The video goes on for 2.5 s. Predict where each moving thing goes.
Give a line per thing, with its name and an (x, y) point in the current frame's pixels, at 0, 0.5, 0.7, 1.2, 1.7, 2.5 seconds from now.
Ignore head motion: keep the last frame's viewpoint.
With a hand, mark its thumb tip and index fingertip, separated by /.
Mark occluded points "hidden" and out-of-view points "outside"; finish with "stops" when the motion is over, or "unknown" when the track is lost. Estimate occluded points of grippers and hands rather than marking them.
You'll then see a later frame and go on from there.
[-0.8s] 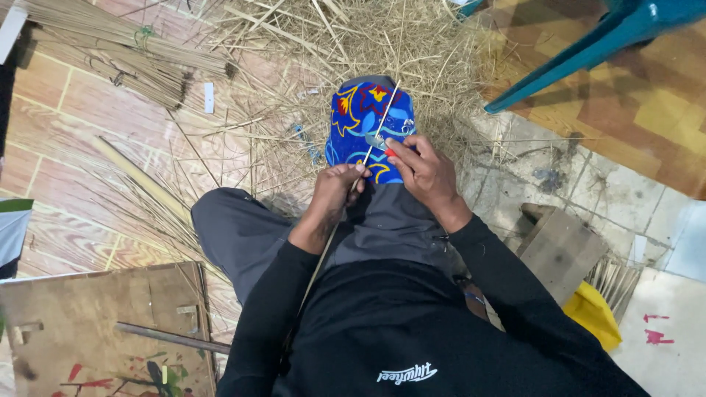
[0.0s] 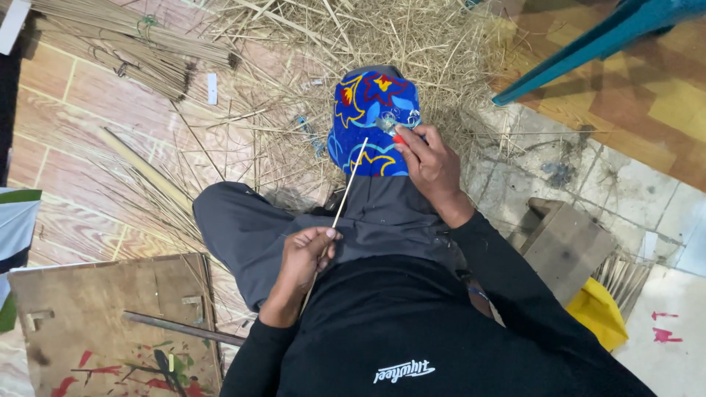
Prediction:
thin bamboo stick: (328, 243) (348, 213) (348, 213) (350, 213) (340, 193) (346, 191)
red-handled utility knife: (400, 141) (421, 142) (425, 140) (425, 137) (411, 151) (415, 155)
left hand: (333, 230)/(339, 233) (344, 222)/(345, 221) (345, 222)/(344, 219) (347, 220)/(349, 218) (345, 183)/(348, 187) (351, 179)/(354, 183)
right hand: (397, 145)/(397, 127) (403, 136)/(392, 128) (404, 139)/(400, 130) (407, 133)/(402, 131) (399, 151)/(404, 137) (403, 153)/(407, 139)

